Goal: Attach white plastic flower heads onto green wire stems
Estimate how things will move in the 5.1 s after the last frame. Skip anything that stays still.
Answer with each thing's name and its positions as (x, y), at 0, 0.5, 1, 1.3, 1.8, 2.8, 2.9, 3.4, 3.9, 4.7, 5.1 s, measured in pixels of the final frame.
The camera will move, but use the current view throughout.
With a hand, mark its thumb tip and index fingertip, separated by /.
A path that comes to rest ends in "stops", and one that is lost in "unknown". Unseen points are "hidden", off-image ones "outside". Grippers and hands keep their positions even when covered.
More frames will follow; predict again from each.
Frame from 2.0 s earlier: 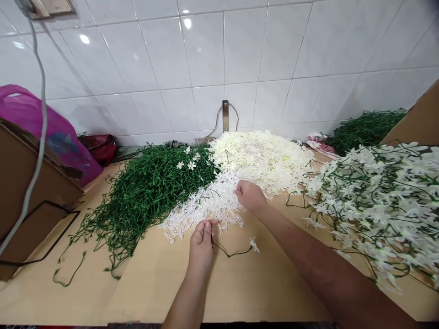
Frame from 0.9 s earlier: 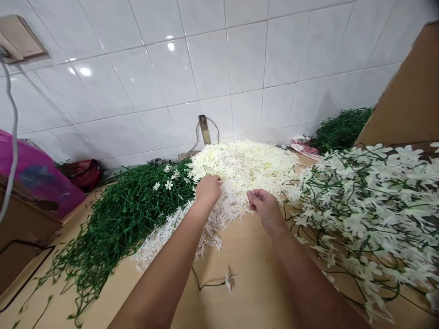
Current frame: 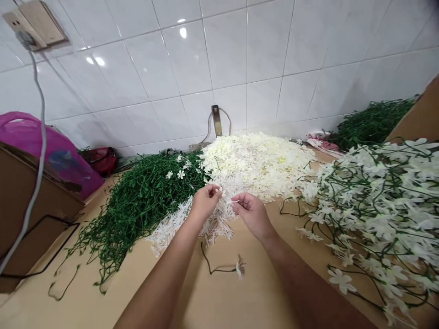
white plastic flower head: (220, 190) (223, 210) (222, 213) (222, 213) (221, 214) (220, 216) (219, 217) (217, 211) (219, 216) (215, 220) (219, 221)
left hand: (222, 193)/(221, 192) (220, 208)/(218, 214) (223, 212)/(223, 211) (221, 212)/(223, 211) (223, 213)/(220, 212) (223, 214)/(220, 213) (222, 215)/(219, 214) (218, 210)/(215, 215) (220, 212)/(217, 218) (213, 217)/(210, 225) (205, 246)/(202, 250)
right hand: (231, 204)/(232, 202) (228, 208)/(229, 210) (227, 212)/(227, 216) (226, 212)/(227, 215) (224, 215)/(224, 217) (225, 214)/(224, 218) (224, 215)/(224, 220) (216, 216)/(221, 209) (216, 214)/(224, 216) (214, 220)/(221, 219) (213, 224)/(219, 223)

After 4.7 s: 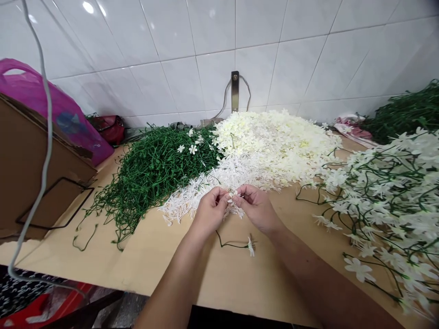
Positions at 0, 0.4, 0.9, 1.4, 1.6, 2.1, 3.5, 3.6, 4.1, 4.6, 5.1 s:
green wire stem with white flower: (226, 244) (222, 245) (193, 259) (192, 260) (192, 261) (193, 259) (192, 255) (192, 255) (190, 253) (191, 254) (200, 251)
white plastic flower head: (231, 197) (236, 199) (228, 203) (220, 215) (219, 216) (215, 220) (215, 221) (215, 221) (217, 215) (217, 216) (215, 218)
left hand: (228, 195)/(225, 202) (217, 221)/(214, 224) (215, 218)/(215, 217) (217, 218)/(217, 219) (217, 218)/(217, 222) (215, 219)/(213, 225) (217, 220)/(208, 233) (218, 219)/(209, 232) (215, 212)/(212, 224) (214, 213)/(214, 220) (217, 214)/(211, 223)
right hand: (231, 197)/(237, 197) (230, 201)/(235, 201) (229, 205)/(233, 206) (219, 214)/(224, 218) (217, 214)/(224, 218) (216, 218)/(221, 221) (210, 224)/(221, 222) (210, 224)/(221, 221) (217, 214)/(222, 215) (217, 216)/(221, 215) (212, 221)/(221, 218)

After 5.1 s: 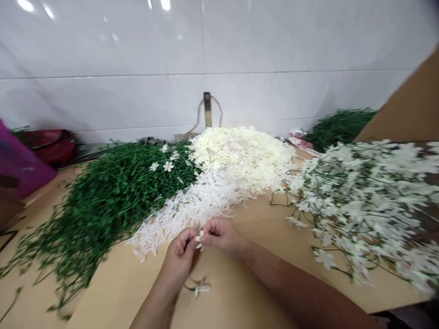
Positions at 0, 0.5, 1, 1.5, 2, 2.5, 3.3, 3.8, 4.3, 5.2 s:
green wire stem with white flower: (188, 285) (281, 222) outside hidden hidden hidden hidden hidden hidden hidden
white plastic flower head: (200, 239) (317, 199) hidden hidden hidden hidden hidden hidden hidden hidden
white plastic flower head: hidden hidden hidden hidden (200, 227) (194, 239) (182, 228) (181, 228) (187, 230) (189, 230)
left hand: (202, 235)/(195, 246) (189, 231)/(198, 233) (209, 244)/(206, 252) (206, 242)/(205, 255) (191, 229)/(200, 233) (196, 234)/(198, 234) (179, 230)/(176, 227) (180, 229)/(176, 229) (183, 231)/(182, 230) (185, 232)/(185, 229)
right hand: (197, 245)/(206, 239) (309, 202)/(306, 196) (276, 202)/(273, 200) (250, 182)/(248, 182) (210, 225)/(205, 232) (201, 241)/(197, 245) (195, 226)/(195, 221) (200, 220)/(200, 224) (195, 229)/(193, 233) (195, 230)/(191, 232)

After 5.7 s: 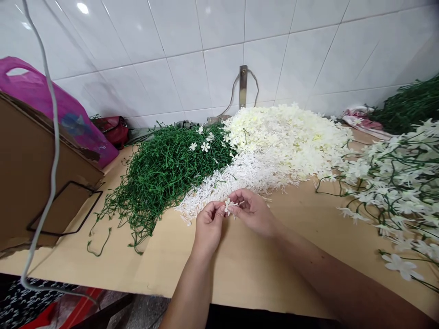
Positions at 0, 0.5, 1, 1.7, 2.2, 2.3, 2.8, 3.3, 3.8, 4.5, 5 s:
white plastic flower head: (229, 207) (232, 211) (242, 204) (253, 194) (251, 194) (249, 195) (247, 197) (245, 198) (241, 206) (244, 202) (244, 202)
green wire stem: hidden hidden hidden (212, 161) (233, 217) (232, 217) (231, 217) (229, 220) (226, 229) stops
left hand: (226, 206)/(227, 211) (229, 209)/(228, 216) (208, 186)/(219, 179) (214, 155)/(214, 154) (248, 199)/(243, 203) (247, 199)/(242, 204) (246, 198)/(240, 206) (245, 198)/(238, 207) (243, 203)/(236, 210) (244, 199)/(237, 208) (244, 198)/(237, 209)
right hand: (230, 208)/(229, 201) (233, 210)/(236, 210) (237, 205)/(243, 207) (247, 194)/(251, 195) (251, 195)/(253, 196) (251, 196)/(254, 197) (250, 198)/(253, 199) (245, 200)/(248, 201) (240, 209)/(246, 208) (248, 199)/(248, 201) (244, 202)/(247, 203)

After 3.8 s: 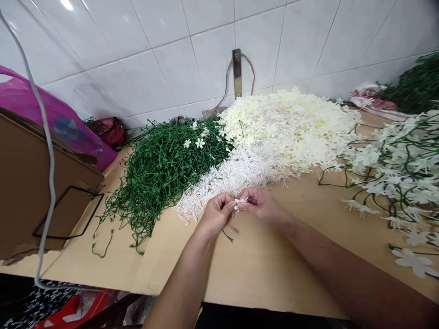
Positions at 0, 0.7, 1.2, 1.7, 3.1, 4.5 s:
white plastic flower head: (237, 205) (240, 200) (242, 200) (237, 205) (261, 212) (258, 211)
green wire stem: (222, 228) (223, 227) (224, 226) (224, 226) (235, 217) (233, 222)
left hand: (240, 201)/(233, 209) (240, 197)/(234, 206) (240, 196)/(233, 208) (241, 199)/(231, 208) (239, 208)/(242, 213) (236, 205)/(240, 209)
right hand: (235, 208)/(243, 206) (243, 197)/(244, 199) (239, 201)/(243, 201) (231, 208)/(241, 205) (287, 168)/(288, 169) (283, 180)/(283, 179)

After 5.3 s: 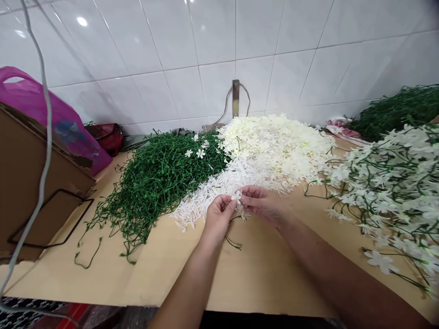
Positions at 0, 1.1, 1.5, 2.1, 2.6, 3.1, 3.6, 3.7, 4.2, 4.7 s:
white plastic flower head: (244, 216) (244, 216) (244, 216) (244, 216) (244, 216) (244, 216) (254, 201) (253, 201) (252, 208) (250, 207)
green wire stem: (227, 233) (227, 233) (227, 233) (227, 233) (227, 233) (224, 226) (239, 204) (240, 206) (239, 213) (239, 215)
white plastic flower head: (237, 196) (237, 200) (239, 202) (238, 201) (242, 200) (257, 193) (253, 192) (251, 192) (246, 197) (244, 200)
left hand: (241, 200)/(234, 202) (237, 203)/(232, 201) (238, 200)/(235, 199) (239, 199)/(235, 202) (235, 200)/(234, 203) (225, 243)/(232, 248) (236, 192)/(232, 195) (241, 196)/(236, 202) (242, 198)/(238, 206) (243, 199)/(238, 207)
right hand: (241, 198)/(243, 196) (243, 201)/(240, 205) (239, 203)/(243, 205) (240, 202)/(243, 202) (242, 200)/(246, 200) (254, 192)/(256, 193) (255, 192)/(255, 193) (252, 194)/(252, 195) (248, 198)/(250, 200) (243, 201)/(247, 202)

